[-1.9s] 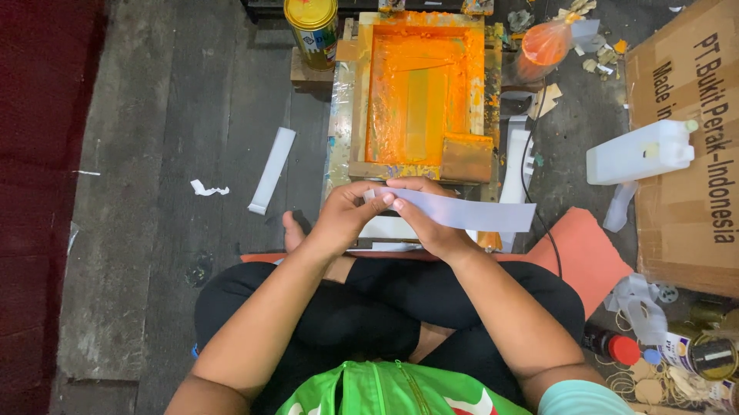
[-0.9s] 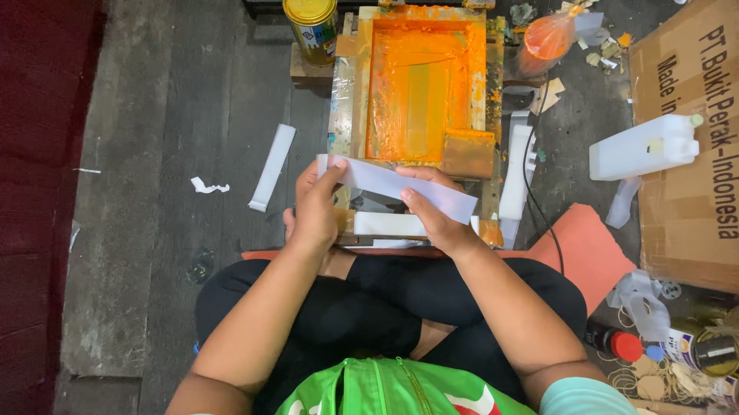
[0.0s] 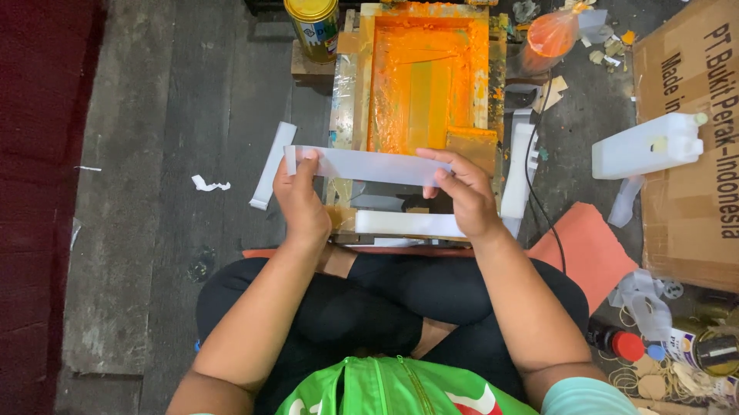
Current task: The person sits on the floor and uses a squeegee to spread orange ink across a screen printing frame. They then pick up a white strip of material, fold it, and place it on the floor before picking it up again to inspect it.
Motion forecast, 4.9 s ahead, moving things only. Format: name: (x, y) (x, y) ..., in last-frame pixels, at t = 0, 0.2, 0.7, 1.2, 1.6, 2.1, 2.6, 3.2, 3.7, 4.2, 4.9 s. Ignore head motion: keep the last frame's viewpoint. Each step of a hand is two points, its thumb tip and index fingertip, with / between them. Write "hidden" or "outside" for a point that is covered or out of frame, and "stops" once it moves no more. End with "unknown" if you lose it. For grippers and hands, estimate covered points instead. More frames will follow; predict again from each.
translucent white strip: (369, 167) (369, 164) (353, 176) (359, 188) (365, 179) (407, 159) (407, 153) (414, 149) (417, 144) (454, 187) (461, 191)
left hand: (315, 153)/(317, 156) (317, 151)/(318, 156) (376, 179)/(381, 153) (390, 184)/(383, 172) (374, 176)/(359, 178) (346, 149)/(358, 156) (343, 152)/(338, 145) (328, 166)/(339, 146) (342, 157)/(338, 141) (384, 183)/(382, 166) (397, 191)/(392, 177)
right hand: (440, 169)/(420, 150) (447, 167)/(429, 151) (426, 178)/(412, 160) (407, 193)/(391, 174) (438, 178)/(425, 163) (481, 157)/(470, 143) (477, 154)/(468, 143) (498, 156)/(481, 146) (493, 159)/(501, 124) (427, 181)/(421, 150) (407, 188)/(400, 166)

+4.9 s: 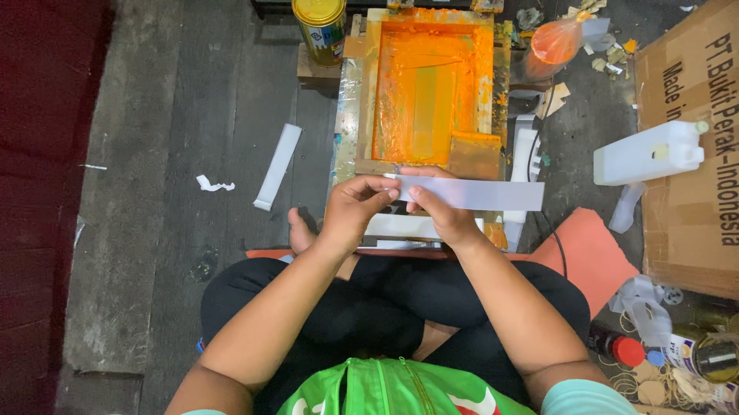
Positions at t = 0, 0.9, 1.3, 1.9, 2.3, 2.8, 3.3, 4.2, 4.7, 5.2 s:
translucent white strip: (465, 194) (442, 186) (412, 172) (383, 166) (373, 161) (372, 158) (364, 180) (360, 189) (358, 181) (376, 172)
left hand: (402, 193)/(397, 178) (372, 176)/(372, 168) (347, 165)/(343, 157) (318, 159)/(306, 151) (308, 153)/(293, 141) (310, 149)/(321, 124) (400, 186)/(400, 174) (403, 185)/(400, 181) (389, 171)/(372, 173) (376, 167)/(359, 175)
right hand: (412, 190)/(405, 168) (417, 181)/(409, 164) (432, 175)/(424, 156) (432, 172)/(424, 154) (435, 169)/(421, 151) (437, 167)/(425, 151) (414, 183)/(401, 166) (407, 195)/(392, 173) (426, 182)/(410, 161) (454, 165)/(444, 144)

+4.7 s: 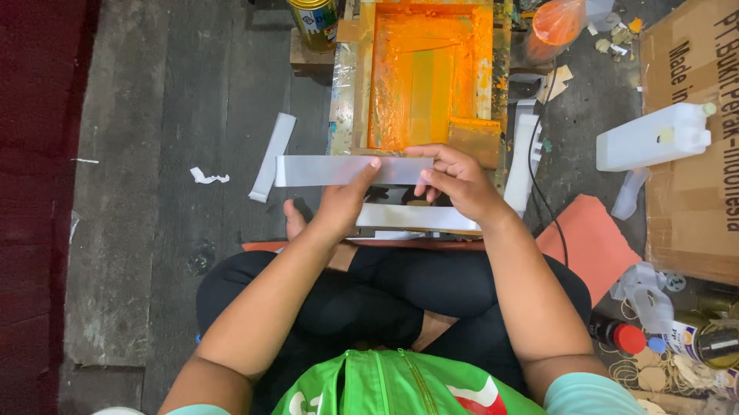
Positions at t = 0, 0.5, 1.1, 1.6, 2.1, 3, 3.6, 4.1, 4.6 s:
translucent white strip: (353, 171) (372, 161) (364, 166) (375, 161) (398, 147) (373, 149) (254, 135) (216, 123) (250, 139)
left hand: (385, 159)/(368, 163) (372, 156)/(355, 164) (377, 155)/(356, 167) (373, 158)/(355, 165) (348, 143)/(354, 144) (314, 141)/(313, 123) (214, 154)/(202, 145) (204, 166)/(226, 165) (247, 159)/(253, 164)
right hand: (424, 171)/(407, 149) (452, 152)/(442, 131) (430, 162)/(431, 133) (439, 152)/(439, 153) (465, 137)/(464, 130) (451, 146)/(448, 140) (351, 111)/(367, 103) (272, 78)/(261, 78) (282, 107)/(274, 108)

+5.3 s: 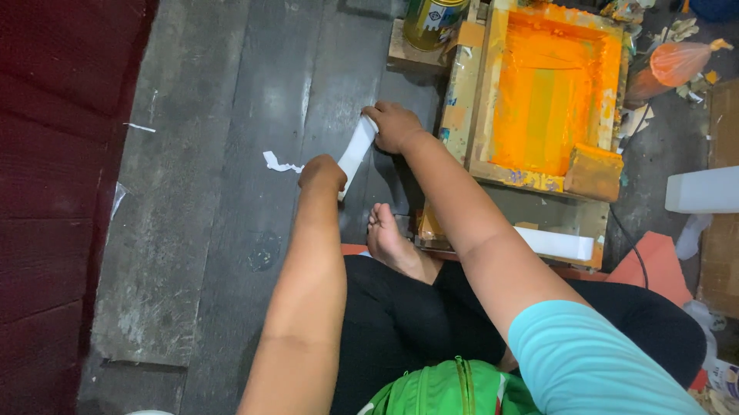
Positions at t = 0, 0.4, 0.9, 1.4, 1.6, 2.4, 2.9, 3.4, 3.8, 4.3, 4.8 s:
translucent white strip: (356, 152) (356, 151) (358, 148) (358, 148) (359, 147) (375, 164) stops
translucent white strip: (545, 242) (545, 242) (545, 242) (545, 242) (545, 242) (545, 242) (545, 242) (545, 242) (527, 243) (529, 245) (533, 246)
left hand: (339, 189)/(330, 177) (340, 193)/(327, 175) (337, 185)/(333, 177) (341, 187)/(331, 171) (340, 187)/(331, 172) (369, 143)/(346, 126) (529, 218)/(512, 158) (521, 275)/(532, 217) (500, 257)/(501, 223) (504, 260)/(501, 230) (502, 258)/(502, 229)
right hand: (379, 136)/(364, 111) (384, 136)/(359, 110) (382, 130)/(363, 117) (379, 128)/(366, 118) (381, 131)/(365, 116) (379, 133)/(375, 101) (604, 260)/(631, 196) (556, 270)/(556, 217) (555, 267)/(554, 232) (559, 260)/(556, 238) (565, 261)/(561, 239)

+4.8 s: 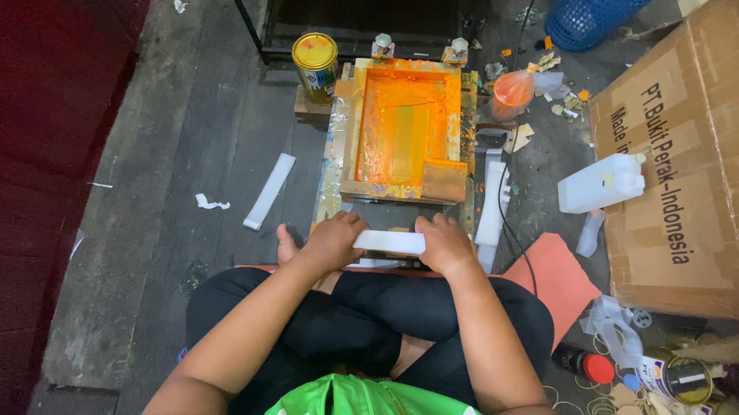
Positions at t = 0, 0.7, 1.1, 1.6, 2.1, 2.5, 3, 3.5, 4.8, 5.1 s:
translucent white strip: (390, 241) (388, 241) (388, 242) (390, 241) (389, 235) (385, 203) (390, 195) (404, 209) (427, 223) (406, 217)
left hand: (363, 253)/(364, 229) (360, 252)/(361, 230) (363, 254)/(364, 229) (364, 251)/(365, 231) (365, 243)/(366, 220) (345, 205)/(340, 167) (332, 186)/(343, 178) (345, 198)/(357, 194) (371, 219)/(377, 217) (353, 205)/(358, 203)
right hand: (425, 253)/(421, 235) (423, 254)/(416, 235) (421, 257)/(419, 236) (420, 254)/(419, 236) (417, 248)/(420, 229) (419, 219)/(423, 197) (424, 206)/(447, 178) (398, 222)/(400, 194) (396, 221)/(391, 208) (406, 217)/(400, 204)

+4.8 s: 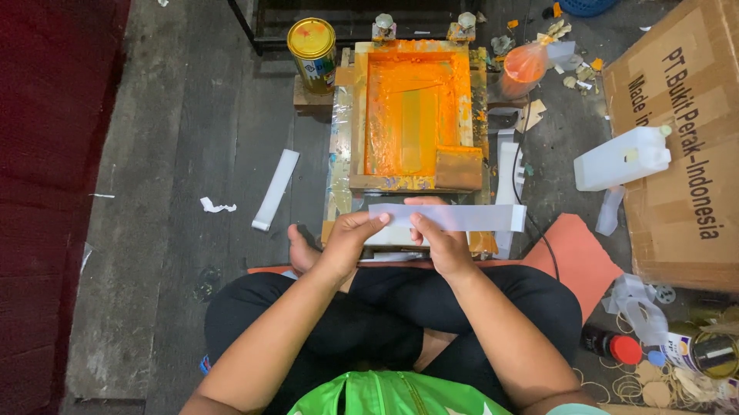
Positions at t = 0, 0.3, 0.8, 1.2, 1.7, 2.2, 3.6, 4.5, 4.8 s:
translucent white strip: (447, 217) (425, 211) (387, 200) (373, 197) (363, 204) (346, 223) (396, 192) (395, 186) (400, 187)
left hand: (388, 216)/(394, 213) (368, 202)/(373, 200) (331, 191)/(336, 186) (320, 188)/(323, 188) (362, 205)/(376, 179) (402, 227)/(405, 232) (342, 178)/(350, 186) (334, 187)/(334, 185) (332, 191)/(335, 181)
right hand: (415, 217)/(407, 202) (424, 211)/(416, 197) (430, 208)/(424, 193) (428, 207)/(425, 192) (419, 211)/(413, 199) (400, 227)/(392, 212) (456, 196)/(453, 182) (458, 196)/(453, 189) (466, 202)/(459, 188)

